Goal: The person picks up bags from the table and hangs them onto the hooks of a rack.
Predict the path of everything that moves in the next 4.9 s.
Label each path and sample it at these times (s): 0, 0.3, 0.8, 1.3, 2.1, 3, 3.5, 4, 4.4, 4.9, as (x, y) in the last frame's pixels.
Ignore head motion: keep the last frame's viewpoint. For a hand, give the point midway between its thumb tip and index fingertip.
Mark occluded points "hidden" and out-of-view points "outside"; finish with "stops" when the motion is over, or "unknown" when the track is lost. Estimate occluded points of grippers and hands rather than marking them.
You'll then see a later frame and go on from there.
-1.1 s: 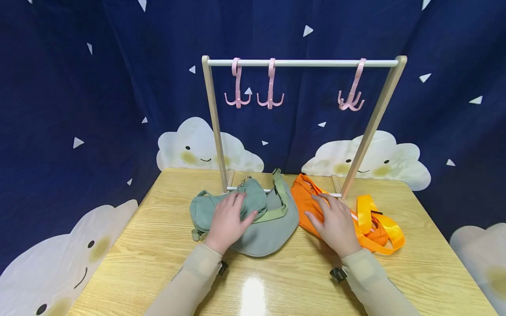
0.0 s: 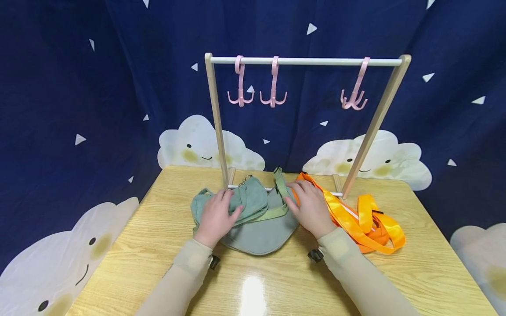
small green shoulder bag: (233, 204) (233, 204) (233, 204) (233, 204) (233, 204) (235, 204) (236, 204) (236, 205) (236, 209) (235, 216)
left hand: (240, 199) (237, 200) (234, 207) (234, 209) (234, 215) (236, 216) (238, 213) (239, 208) (235, 203) (233, 198)
right hand: (287, 192) (274, 193) (261, 197) (251, 201) (244, 210) (246, 213) (247, 211) (247, 205) (247, 201) (250, 194)

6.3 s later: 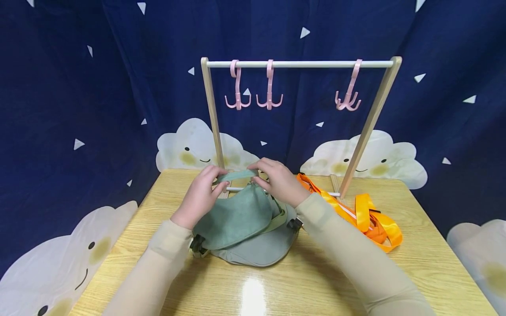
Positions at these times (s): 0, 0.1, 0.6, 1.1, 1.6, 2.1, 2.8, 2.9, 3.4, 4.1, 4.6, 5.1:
small green shoulder bag: (234, 218) (234, 218) (234, 217) (234, 218) (236, 218) (239, 215) (244, 198) (244, 195) (245, 192) (244, 185) stops
left hand: (231, 179) (231, 176) (232, 167) (233, 162) (233, 154) (234, 143) (235, 131) (235, 129) (234, 120) (230, 108) stops
right hand: (253, 175) (253, 173) (256, 162) (258, 157) (260, 148) (262, 138) (262, 124) (261, 122) (260, 114) (255, 105) (252, 104) (249, 105)

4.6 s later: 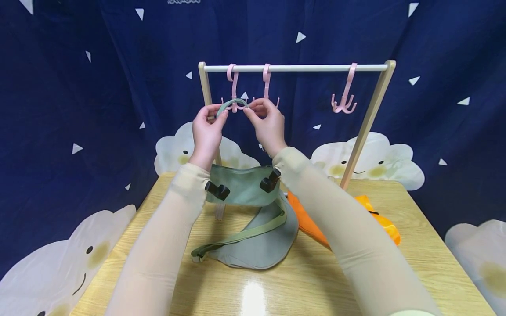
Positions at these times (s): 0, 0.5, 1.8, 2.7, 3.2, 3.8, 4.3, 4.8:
left hand: (227, 108) (226, 108) (226, 112) (224, 111) (226, 115) (228, 119) (228, 124) (226, 133)
right hand: (249, 108) (247, 108) (245, 111) (242, 111) (244, 115) (245, 118) (247, 122) (251, 131)

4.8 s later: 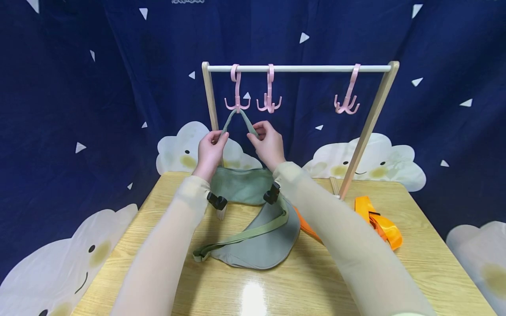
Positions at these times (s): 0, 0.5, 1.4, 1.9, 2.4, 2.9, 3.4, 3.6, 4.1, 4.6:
left hand: (229, 133) (224, 147) (217, 162) (214, 164) (212, 170) (229, 186) (251, 210) (255, 218) (256, 233) (252, 240)
right hand: (253, 131) (260, 146) (266, 159) (269, 163) (274, 179) (274, 194) (272, 209) (272, 216) (272, 228) (272, 230)

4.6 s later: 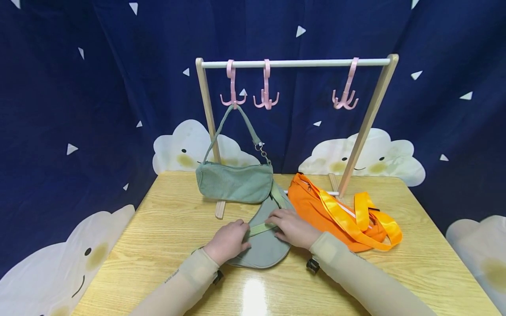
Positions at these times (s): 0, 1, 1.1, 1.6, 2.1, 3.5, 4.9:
gray crescent bag with green strap: (259, 242) (258, 243) (258, 243) (258, 243) (259, 243) (263, 239) (269, 233)
left hand: (251, 239) (248, 240) (248, 240) (247, 241) (245, 232) (241, 201) (244, 163)
right hand: (272, 229) (271, 230) (271, 230) (271, 227) (273, 217) (284, 190) (291, 156)

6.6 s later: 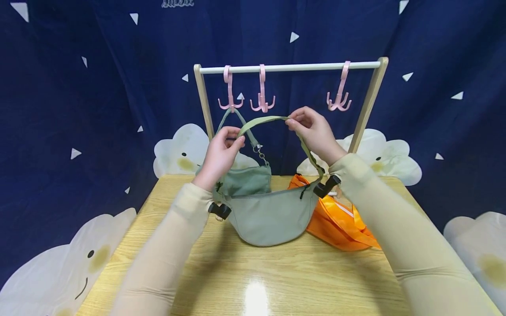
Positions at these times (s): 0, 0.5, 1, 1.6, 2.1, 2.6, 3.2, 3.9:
gray crescent bag with green strap: (270, 218) (268, 209) (266, 204) stops
left hand: (245, 134) (247, 129) (246, 124) (248, 121) (248, 123) (250, 125) (250, 129) (250, 132)
right hand: (290, 120) (286, 112) (283, 108) (282, 106) (280, 107) (280, 110) (278, 112) (277, 115)

